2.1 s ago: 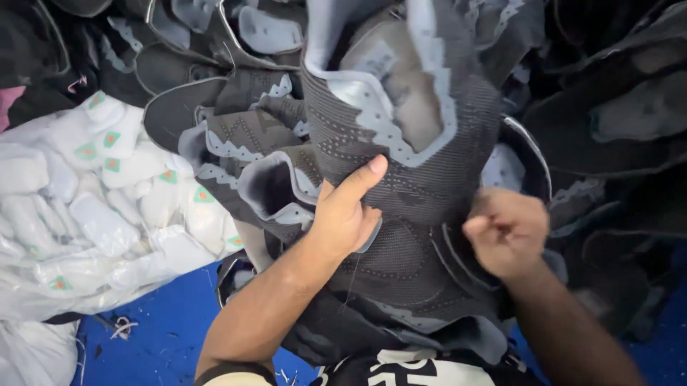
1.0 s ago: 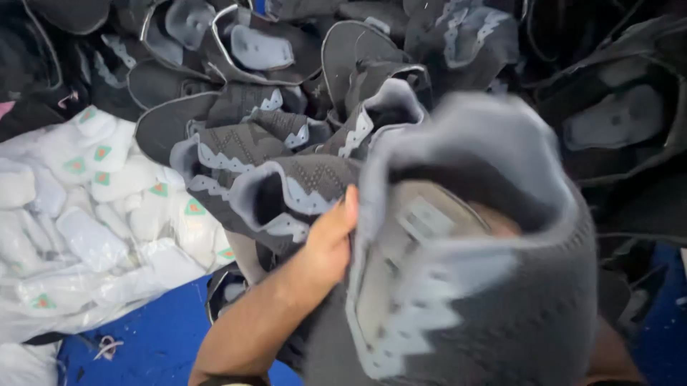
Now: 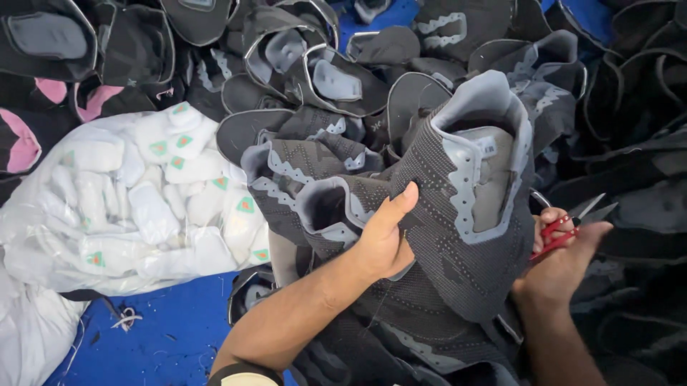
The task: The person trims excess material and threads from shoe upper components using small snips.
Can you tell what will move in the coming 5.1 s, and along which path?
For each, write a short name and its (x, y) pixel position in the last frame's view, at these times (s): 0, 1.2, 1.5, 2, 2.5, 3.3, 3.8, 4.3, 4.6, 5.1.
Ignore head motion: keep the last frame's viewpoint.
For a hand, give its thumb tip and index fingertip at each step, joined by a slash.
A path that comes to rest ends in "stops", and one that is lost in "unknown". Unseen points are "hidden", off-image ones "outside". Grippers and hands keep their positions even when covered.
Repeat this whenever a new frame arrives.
black knit shoe upper with grey trim: (467, 204) (463, 208) (465, 211) (461, 215) (468, 211) (452, 178) (457, 176) (456, 180) (454, 178) (478, 173)
red-handled thread snips: (564, 229) (558, 220) (552, 215) (545, 217) (539, 216) (600, 260) (551, 259) (519, 321) (564, 297) (501, 250)
left hand: (409, 187)/(444, 185) (412, 189)/(445, 185) (412, 190)/(446, 186) (413, 192)/(446, 190) (414, 191)/(449, 193) (424, 206)/(429, 182) (429, 214)/(436, 187) (425, 206)/(430, 179) (421, 204)/(429, 177) (457, 239)/(467, 209)
right hand: (602, 221)/(544, 228) (588, 222)/(539, 203) (572, 217)/(535, 202) (560, 218)/(530, 205) (546, 221)/(527, 208) (606, 272)/(582, 248) (493, 247)/(529, 218) (481, 312)/(495, 306) (515, 323)/(519, 307) (472, 250)/(484, 238)

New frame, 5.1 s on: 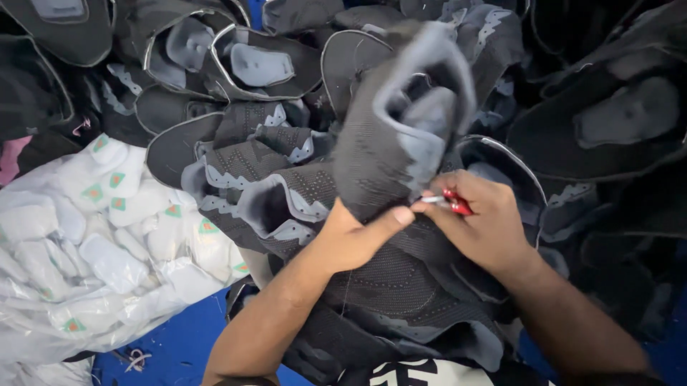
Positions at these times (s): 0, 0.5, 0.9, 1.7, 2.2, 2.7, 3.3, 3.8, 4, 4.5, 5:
black knit shoe upper with grey trim: (403, 129) (399, 147) (393, 145) (402, 137) (394, 146) (390, 151) (492, 139) (372, 151) (367, 141) (341, 129) (337, 131)
red-handled thread snips: (449, 202) (513, 198) (494, 209) (431, 228) (454, 185) (475, 165) (537, 312) (513, 229) (521, 234) (456, 221) (415, 195)
left hand: (397, 205)/(402, 171) (404, 199)/(403, 173) (392, 185)/(377, 152) (419, 190)/(427, 178) (412, 197)/(419, 186) (410, 194)/(408, 169) (356, 230)/(428, 160) (339, 185)/(371, 152) (349, 194)/(344, 152) (348, 190)/(346, 155) (331, 162)/(331, 135)
right hand: (421, 209)/(430, 194) (478, 194)/(483, 196) (460, 204)/(468, 203) (420, 224)/(433, 216) (439, 191)/(458, 191) (440, 176)/(467, 182) (437, 284)/(514, 278) (486, 255)/(488, 228) (520, 260)/(506, 212) (440, 228)/(453, 210) (405, 203)/(416, 196)

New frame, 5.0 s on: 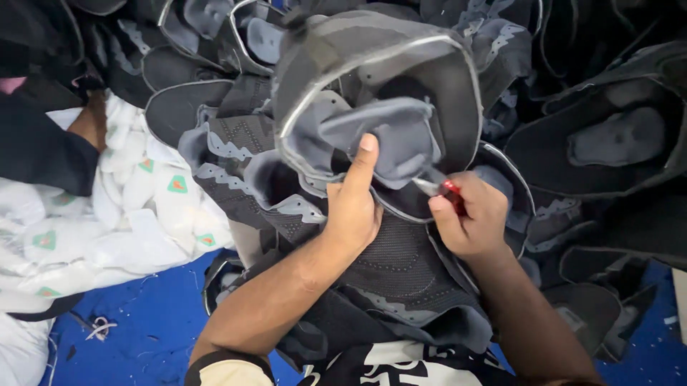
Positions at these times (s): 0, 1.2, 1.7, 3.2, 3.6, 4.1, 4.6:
black knit shoe upper with grey trim: (378, 113) (370, 113) (396, 117) (409, 115) (407, 118) (408, 130) (405, 128)
red-handled thread snips: (442, 190) (450, 170) (458, 178) (519, 204) (444, 188) (496, 199) (443, 173)
left hand: (369, 143)/(369, 117) (373, 146)/(364, 119) (387, 146)/(385, 129) (406, 160)/(405, 129) (390, 161)/(401, 136) (375, 138)/(377, 111) (379, 143)/(384, 118)
right hand: (431, 197)/(442, 191) (437, 175)/(457, 167) (444, 181)/(466, 171) (492, 184)/(499, 161) (418, 181)/(439, 170) (462, 205)/(473, 185) (427, 180)/(450, 173)

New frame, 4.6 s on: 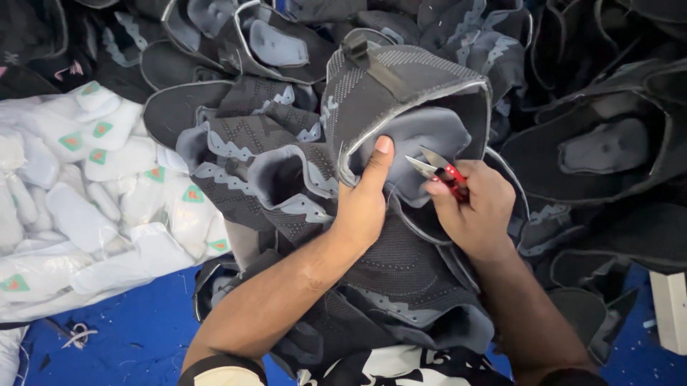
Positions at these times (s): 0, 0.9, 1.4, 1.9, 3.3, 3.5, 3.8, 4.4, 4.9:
black knit shoe upper with grey trim: (410, 129) (406, 162) (395, 161) (407, 161) stops
red-handled thread snips: (443, 175) hidden hidden (458, 197) (447, 208) (448, 212) (449, 211) (450, 209) (456, 205)
left hand: (385, 143)/(389, 119) (381, 164)/(386, 140) (378, 165)/(370, 139) (392, 166)/(390, 140) (391, 174)/(385, 143) (392, 176)/(385, 148) unknown
right hand: (428, 181)/(450, 175) (477, 173)/(469, 170) unknown

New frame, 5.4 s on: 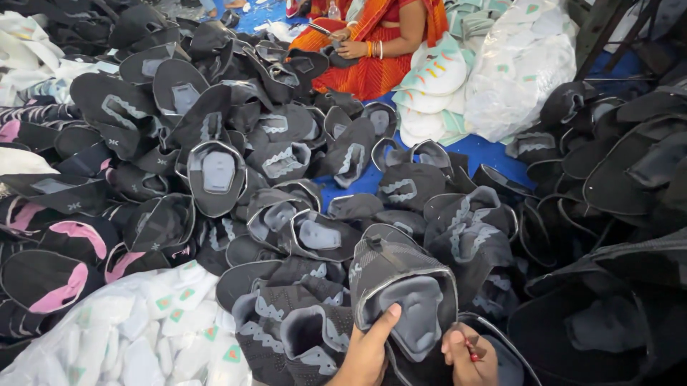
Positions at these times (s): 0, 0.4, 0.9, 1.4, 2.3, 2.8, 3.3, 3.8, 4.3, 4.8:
black knit shoe upper with grey trim: (404, 300) (404, 302) (405, 300) (405, 299) (407, 292) (406, 291) (407, 287) stops
red-handled thread snips: (472, 351) (472, 353) (473, 350) (473, 347) (481, 340) (486, 338) stops
left hand: (396, 311)/(391, 284) (397, 311)/(395, 285) (396, 308)/(395, 284) (396, 306)/(397, 284) (399, 302)/(402, 282) (399, 301)/(405, 283) (399, 300)/(405, 284) stops
right hand: (456, 334)/(447, 351) (457, 335)/(448, 353) (457, 331)/(448, 348) (457, 328)/(448, 344) (463, 324)/(454, 341) (468, 322)/(458, 340) stops

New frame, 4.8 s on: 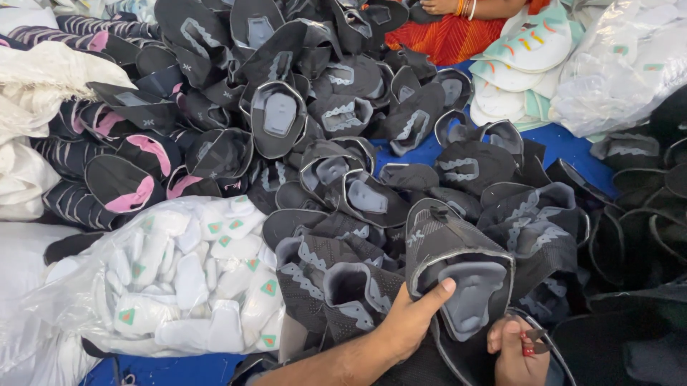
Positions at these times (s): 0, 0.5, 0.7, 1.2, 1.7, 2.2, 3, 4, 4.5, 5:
black knit shoe upper with grey trim: (459, 273) (462, 277) (462, 275) (473, 277) (476, 285) (474, 285) (470, 285) (457, 263) (470, 275) (465, 279)
red-handled thread snips: (529, 344) (559, 344) (549, 331) (521, 299) (515, 299) (503, 309) (525, 320) (538, 320) (545, 320) (580, 325)
left hand: (449, 284)/(458, 270) (437, 267)/(440, 253) (438, 265)/(443, 251) (458, 276)/(463, 268) (458, 287)/(462, 275) (457, 284)/(459, 265) (456, 283)/(454, 263) (428, 270)/(454, 274) (452, 288)/(458, 276) (460, 294)/(458, 265)
right hand: (512, 322)/(496, 337) (538, 332)/(519, 335) (549, 344)/(536, 322) (509, 299)/(533, 295) (513, 309)/(511, 313) (492, 318)/(507, 321) (523, 323)/(526, 332) (477, 348)/(458, 339) (507, 298)/(522, 291) (551, 302)/(554, 297)

